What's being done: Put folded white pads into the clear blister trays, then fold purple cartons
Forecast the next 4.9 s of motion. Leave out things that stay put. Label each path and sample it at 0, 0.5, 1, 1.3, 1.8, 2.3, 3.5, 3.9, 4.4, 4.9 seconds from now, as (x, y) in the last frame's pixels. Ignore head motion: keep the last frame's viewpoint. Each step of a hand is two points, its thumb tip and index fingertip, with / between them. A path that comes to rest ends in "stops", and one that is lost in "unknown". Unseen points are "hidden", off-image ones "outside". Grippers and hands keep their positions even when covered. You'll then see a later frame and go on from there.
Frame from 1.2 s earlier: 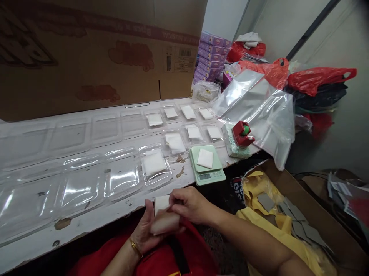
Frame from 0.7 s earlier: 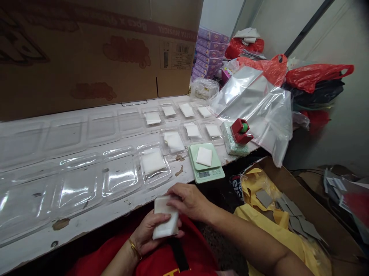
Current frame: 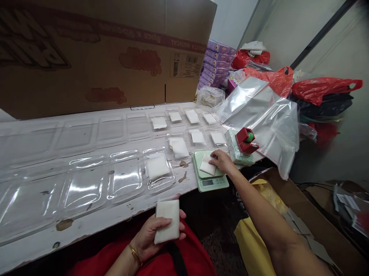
stack of white pads: (167, 220) (167, 221) (166, 217) (168, 227) (167, 223) (163, 223) (73, 210) (86, 228) (117, 248) (210, 169)
small bunch of white pads: (208, 165) (208, 165) (208, 165) (208, 165) (208, 165) (208, 164) (137, 127) stops
grey cardboard backing card: hidden hidden hidden hidden hidden hidden hidden hidden (113, 231) (154, 228)
left hand: (172, 221)/(180, 200) (171, 220)/(179, 203) (168, 210)/(177, 201) (162, 220)/(178, 216) (173, 224)/(179, 214) (168, 225)/(176, 215) (74, 215)/(100, 186) (109, 232)/(117, 217) (130, 250)/(134, 208) (159, 231)/(162, 203)
right hand: (211, 161)/(211, 157) (211, 160)/(210, 160) (203, 178)/(199, 180) (171, 212)/(166, 214) (184, 191)/(182, 184) (210, 166)/(211, 158) (128, 122)/(126, 116) (102, 222)/(82, 216) (133, 247)/(114, 256) (212, 161)/(213, 161)

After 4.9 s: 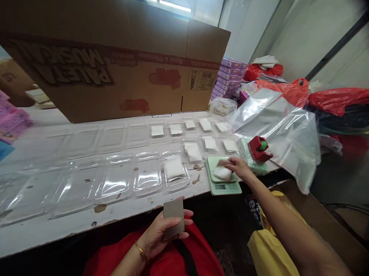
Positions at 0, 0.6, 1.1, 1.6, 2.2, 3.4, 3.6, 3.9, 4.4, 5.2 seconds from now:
stack of white pads: (223, 172) (222, 168) (221, 173) (182, 228) (185, 218) (183, 219) (183, 218) (184, 216) (183, 219) (184, 219)
left hand: (179, 218)/(179, 198) (182, 216)/(180, 197) (182, 211)/(182, 197) (184, 225)/(191, 216) (192, 220)/(193, 210) (190, 222)/(193, 207) (191, 220)/(193, 203) (192, 224)/(196, 210) (191, 227)/(197, 214) (190, 229)/(195, 209)
right hand: (225, 164)/(226, 165) (224, 164)/(221, 161) (228, 171)/(223, 171) (188, 213)/(183, 214) (194, 215)/(188, 207) (194, 220)/(186, 210) (193, 222)/(185, 211) (191, 210)/(187, 194) (194, 211)/(186, 205) (193, 228)/(187, 208)

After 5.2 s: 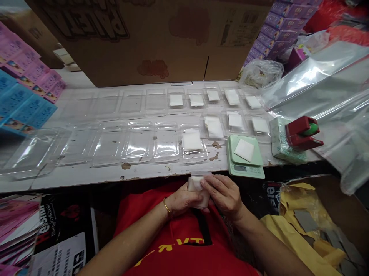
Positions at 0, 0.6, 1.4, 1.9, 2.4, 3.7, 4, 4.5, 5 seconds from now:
left hand: (204, 201)/(210, 184) (202, 199)/(210, 188) (204, 191)/(210, 176) (207, 198)/(214, 193) (208, 202)/(217, 188) (205, 198)/(211, 192) (204, 197)/(209, 190) (207, 192)/(215, 186) (205, 192)/(213, 185)
right hand: (208, 200)/(203, 182) (207, 185)/(201, 181) (253, 144)/(252, 137) (211, 185)/(208, 180) (211, 184)/(208, 181) (209, 183)/(203, 178) (209, 186)/(202, 179) (243, 158)/(242, 161) (247, 150)/(244, 145)

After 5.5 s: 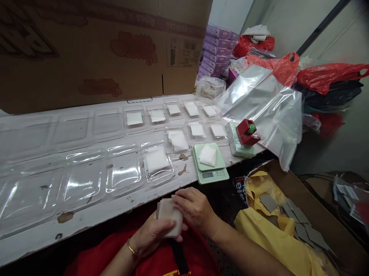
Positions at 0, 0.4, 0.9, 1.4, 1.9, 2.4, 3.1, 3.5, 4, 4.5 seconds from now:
stack of white pads: (170, 217) (168, 218) (168, 215) (169, 213) (169, 215) (165, 222) (166, 216) (166, 215) (167, 213) (161, 217)
left hand: (177, 220)/(181, 211) (176, 223)/(180, 211) (172, 218)/(183, 207) (174, 215)/(182, 205) (175, 215)/(182, 200) (172, 224)/(179, 212) (172, 222)/(180, 208) (172, 217)/(180, 199) (171, 215)/(180, 206) (167, 217)/(176, 204)
right hand: (178, 206)/(172, 198) (180, 212)/(171, 204) (205, 166)/(205, 168) (222, 151)/(220, 146) (216, 150)/(215, 146) (175, 208)/(167, 201) (181, 207)/(176, 207) (216, 150)/(215, 146) (215, 150)/(216, 143) (209, 156)/(212, 151)

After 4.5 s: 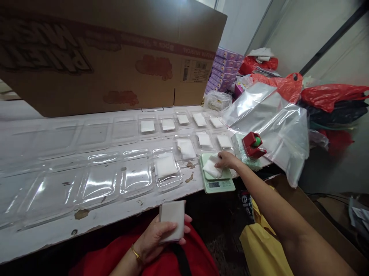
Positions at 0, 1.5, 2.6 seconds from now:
stack of white pads: (172, 220) (162, 214) (212, 163)
small bunch of white pads: (213, 167) (138, 170) (138, 170)
grey cardboard backing card: hidden (145, 211) (207, 220)
left hand: (176, 221)/(184, 209) (161, 226)/(167, 222) (213, 228)/(214, 223)
right hand: (216, 165)/(218, 160) (165, 217)/(150, 212) (218, 213)/(211, 209)

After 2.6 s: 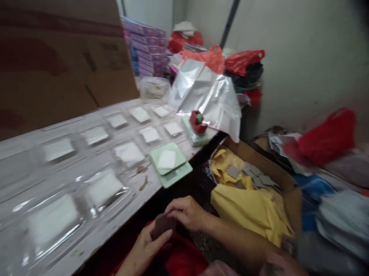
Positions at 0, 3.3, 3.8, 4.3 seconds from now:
large yellow wrapping paper: (251, 213) (256, 232) (259, 238) (262, 246)
left hand: (170, 229)/(174, 221) (187, 216)/(189, 209) (186, 220)/(187, 212) (226, 209)/(229, 199)
right hand: (173, 211)/(166, 211) (240, 180)/(241, 176) unknown

